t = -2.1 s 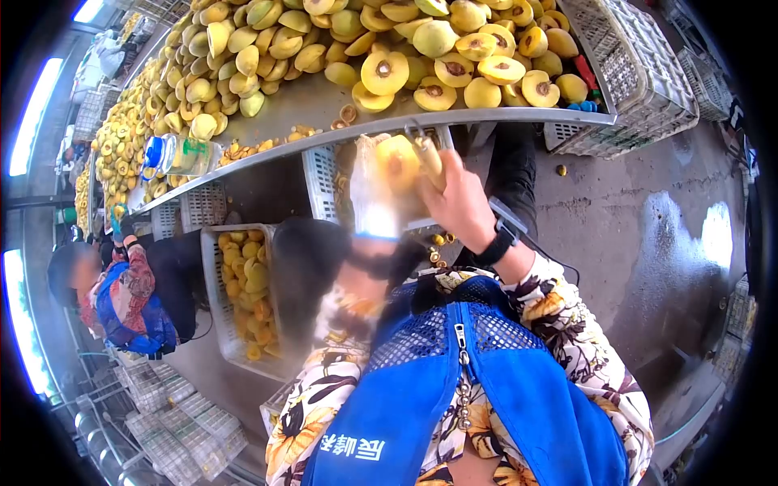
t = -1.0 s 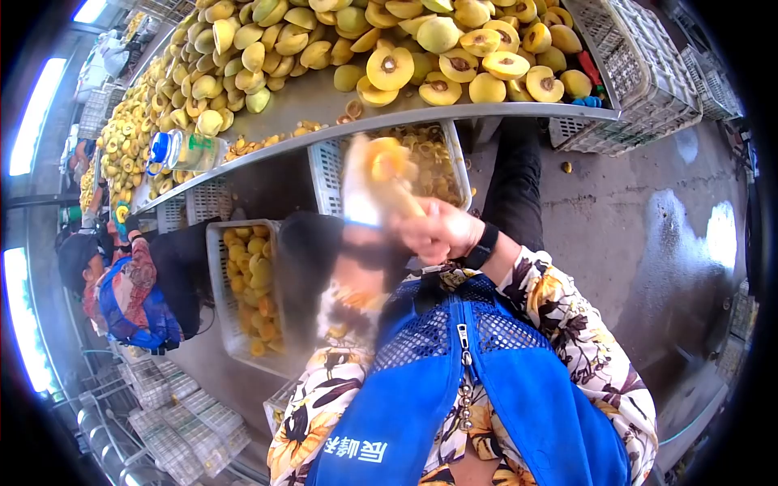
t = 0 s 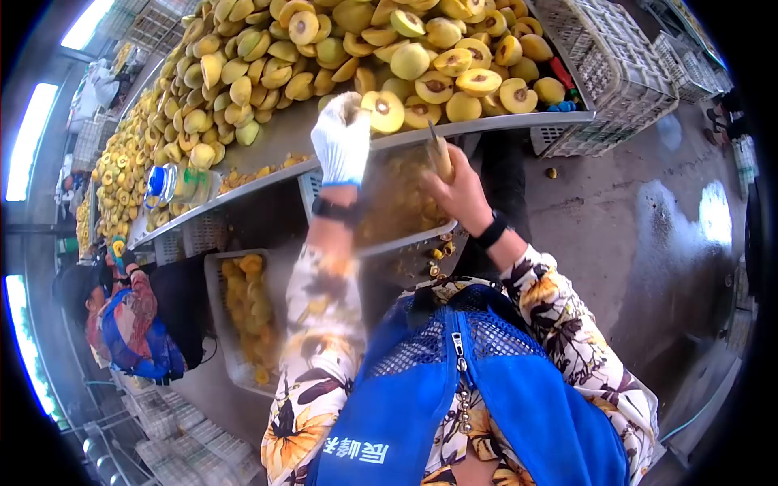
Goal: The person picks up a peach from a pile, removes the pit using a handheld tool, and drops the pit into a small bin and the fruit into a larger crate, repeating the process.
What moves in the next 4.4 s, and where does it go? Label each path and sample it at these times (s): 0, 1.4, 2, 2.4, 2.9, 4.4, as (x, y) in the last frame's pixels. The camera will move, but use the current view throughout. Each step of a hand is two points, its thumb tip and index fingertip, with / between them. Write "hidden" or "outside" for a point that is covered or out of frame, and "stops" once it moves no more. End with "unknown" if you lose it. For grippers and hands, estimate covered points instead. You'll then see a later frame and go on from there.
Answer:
wooden-handled pitting tool: (439, 154) (420, 125) (385, 182) (387, 192) (383, 211) (333, 238)
large yellow peach half: (382, 112) (382, 152) (368, 168) (377, 173) (378, 181) (307, 220)
left hand: (362, 113)/(353, 100) (342, 136)/(368, 128) (368, 164)/(364, 149) (380, 171)/(372, 154) (352, 166)/(359, 161) (281, 216)/(307, 215)
right hand: (427, 172)/(438, 148) (400, 148)/(400, 135) (389, 204)/(400, 191) (397, 217)/(405, 207) (383, 231)/(383, 216) (341, 267)/(334, 262)

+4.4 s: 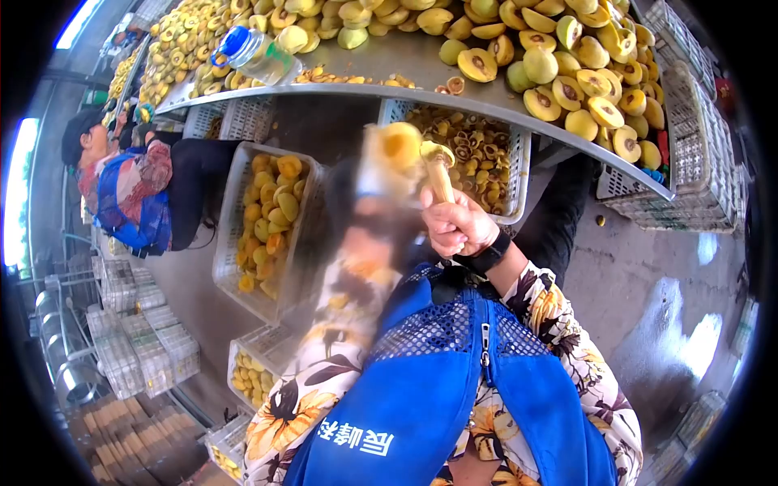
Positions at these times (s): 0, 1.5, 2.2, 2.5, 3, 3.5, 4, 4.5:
wooden-handled pitting tool: (439, 177) (496, 118) (477, 170) (463, 171) (472, 170) (464, 166) (457, 175) (465, 177)
yellow peach half: (477, 64) (451, 126) (466, 144) (456, 145) (463, 140) (454, 140) (453, 152) (456, 151)
left hand: (372, 130)/(400, 141) (433, 95)/(474, 109) (459, 129)/(464, 119) (459, 124)/(471, 136) (469, 136)/(465, 122) (450, 124)/(454, 117) (455, 122)/(464, 126) (456, 129)/(459, 127)
right hand: (433, 211)/(428, 203) (484, 138)/(501, 114) (478, 201)/(487, 194) (476, 204)/(487, 186) (469, 203)/(480, 192) (466, 197)/(476, 187) (460, 207)/(468, 196) (458, 203)/(458, 198)

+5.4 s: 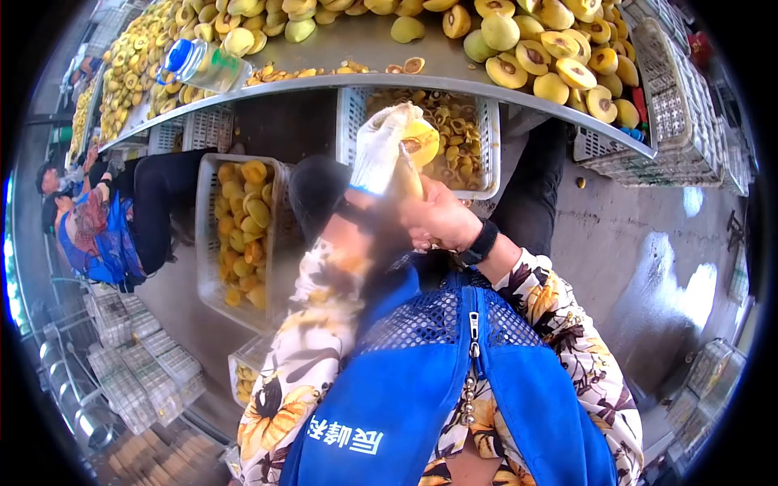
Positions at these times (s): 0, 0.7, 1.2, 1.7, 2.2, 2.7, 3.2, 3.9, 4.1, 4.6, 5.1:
wooden-handled pitting tool: (410, 174) (438, 159) (439, 158) (483, 152) (421, 128) (430, 137) (412, 148) (407, 153) (414, 166) (486, 177) (412, 120)
yellow peach half: (418, 142) (276, 155) hidden hidden hidden hidden hidden hidden hidden hidden hidden
greenish-yellow peach half: (407, 29) (407, 29) (407, 29) (410, 27) (404, 103) (420, 109) (407, 118) (289, 143) hidden hidden hidden
yellow peach half: (456, 21) (456, 21) (456, 21) (456, 21) (456, 21) (456, 21) (456, 21) (456, 21) (456, 21) (458, 20) (404, 154)
left hand: (400, 105)/(415, 113) (243, 157)/(271, 142) (346, 44)/(340, 31) (414, 16)/(412, 7) (371, 79)/(399, 78) (395, 86)/(417, 82) (386, 91)/(405, 98) (264, 124)/(289, 120) (229, 155)/(213, 161) (513, 50)/(516, 23) (399, 130)/(416, 137)
right hand: (399, 208)/(397, 199) (432, 173)/(437, 170) (435, 172)/(441, 167) (475, 172)/(486, 164) (429, 161)/(439, 148) (430, 170)/(442, 157) (418, 173)/(423, 168) (401, 186)/(398, 183) (418, 183)/(419, 168) (476, 194)/(488, 187) (402, 162)/(411, 109)

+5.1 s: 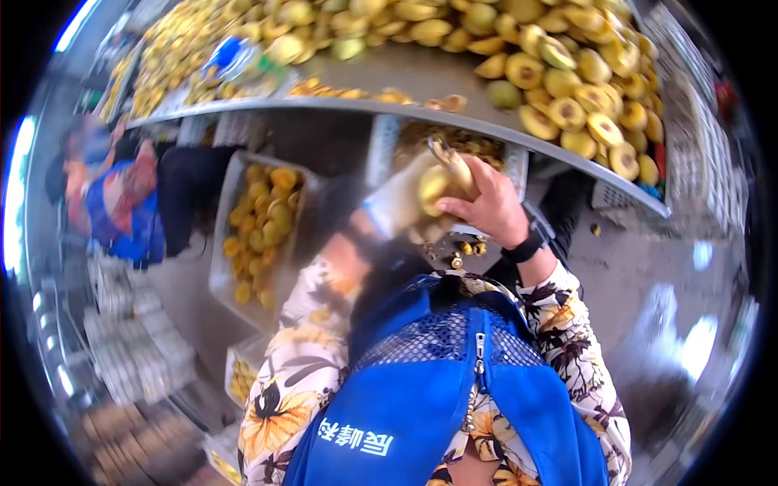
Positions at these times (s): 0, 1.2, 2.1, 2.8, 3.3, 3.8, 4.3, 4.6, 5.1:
wooden-handled pitting tool: (452, 164) (444, 173) (421, 196) (447, 171) (441, 199) (442, 204) (449, 202) (442, 212) (442, 210)
yellow peach half: (436, 190) (427, 192) (409, 169) (434, 187) (418, 176) (431, 181) (444, 174) (436, 185) (433, 181)
left hand: (438, 170)/(452, 176) (384, 164)/(413, 169) (365, 155)/(401, 152) (405, 139)/(443, 154) (381, 148)/(423, 157) (408, 152)/(440, 167) (441, 161)/(450, 159) (436, 155)/(452, 169) (432, 151)/(445, 165)
right hand: (438, 202)/(453, 153) (426, 195)/(441, 166) (426, 226)/(439, 214) (433, 202)/(452, 169) (443, 222)/(454, 208) (443, 234)/(455, 223) (439, 228)/(451, 215) (432, 240)/(434, 228) (434, 237)/(433, 231)

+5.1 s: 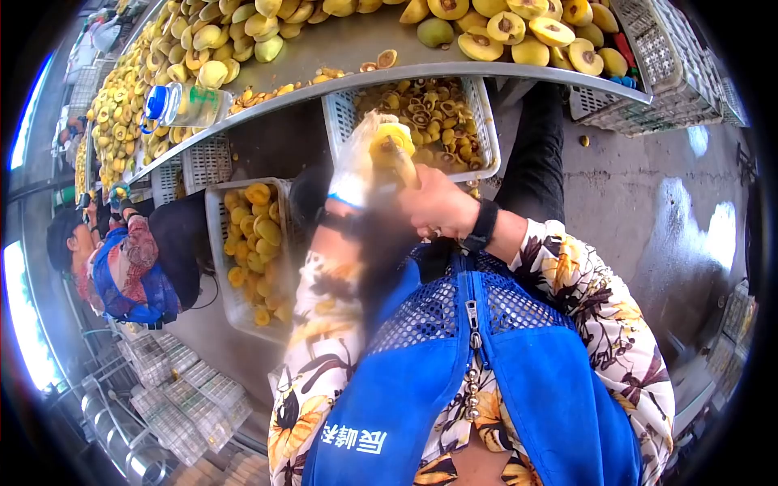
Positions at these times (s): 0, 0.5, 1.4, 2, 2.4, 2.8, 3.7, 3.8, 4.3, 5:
wooden-handled pitting tool: (402, 168) (396, 171) (392, 183) (385, 177) (398, 151) (419, 157) (504, 165) (521, 141) (440, 114) (417, 167)
yellow peach half: (391, 143) (395, 145) (396, 151) (387, 149) (364, 149) (255, 213) hidden hidden hidden hidden
yellow peach half: (480, 46) (480, 46) (480, 46) (480, 46) (480, 46) (480, 46) (444, 85) (437, 92) (408, 125) (405, 133)
left hand: (370, 113)/(392, 122) (374, 117)/(387, 125) (373, 127)/(391, 132) (358, 128)/(382, 131) (336, 137)/(361, 134) (224, 215)/(246, 196) (482, 40)/(471, 29) (476, 53)/(459, 21) (369, 125)/(395, 116) (371, 126)/(406, 124)
right hand: (403, 199)/(402, 192) (394, 198)/(391, 198) (387, 217)/(387, 206) (391, 213)/(387, 205) (393, 177)/(399, 169) (414, 172)/(421, 171) (497, 178)/(492, 167) (501, 158)/(503, 146) (414, 132)/(417, 124) (416, 179)/(419, 158)

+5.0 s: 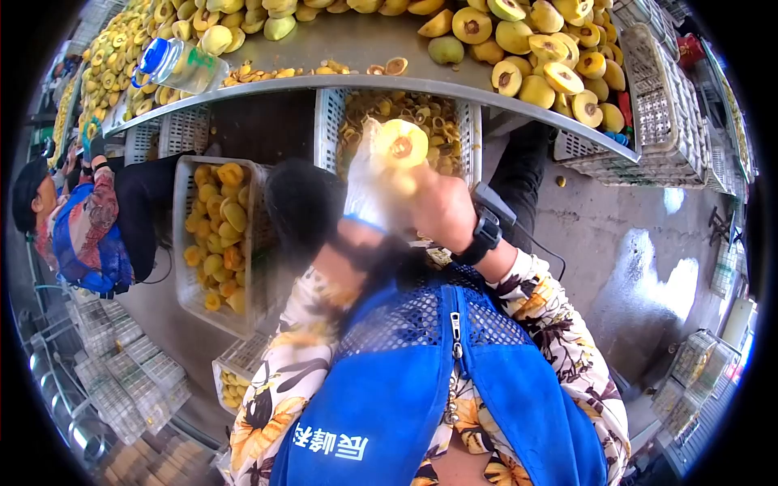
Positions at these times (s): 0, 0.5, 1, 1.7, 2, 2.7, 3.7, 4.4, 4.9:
wooden-handled pitting tool: (407, 182) (423, 159) (411, 170) (394, 159) (391, 166) (385, 176) (382, 182) (406, 184) (498, 204)
yellow peach half: (400, 145) (406, 140) (402, 148) (383, 139) (399, 139) (387, 152) (387, 150) hidden hidden
left hand: (370, 132)/(403, 137) (373, 124)/(407, 127) (381, 124)/(399, 125) (358, 111)/(377, 112) (389, 115)/(400, 122) (371, 117)/(387, 130) (368, 117)/(387, 129) (220, 144)/(205, 139) (517, 84)/(506, 68)
right hand: (404, 194)/(411, 173) (426, 188)/(438, 176) (417, 200)/(428, 192) (398, 190)/(408, 178) (387, 192)/(390, 180) (383, 202)/(395, 203) (374, 213)/(373, 205) (408, 203)/(416, 194) (484, 214)/(486, 208)

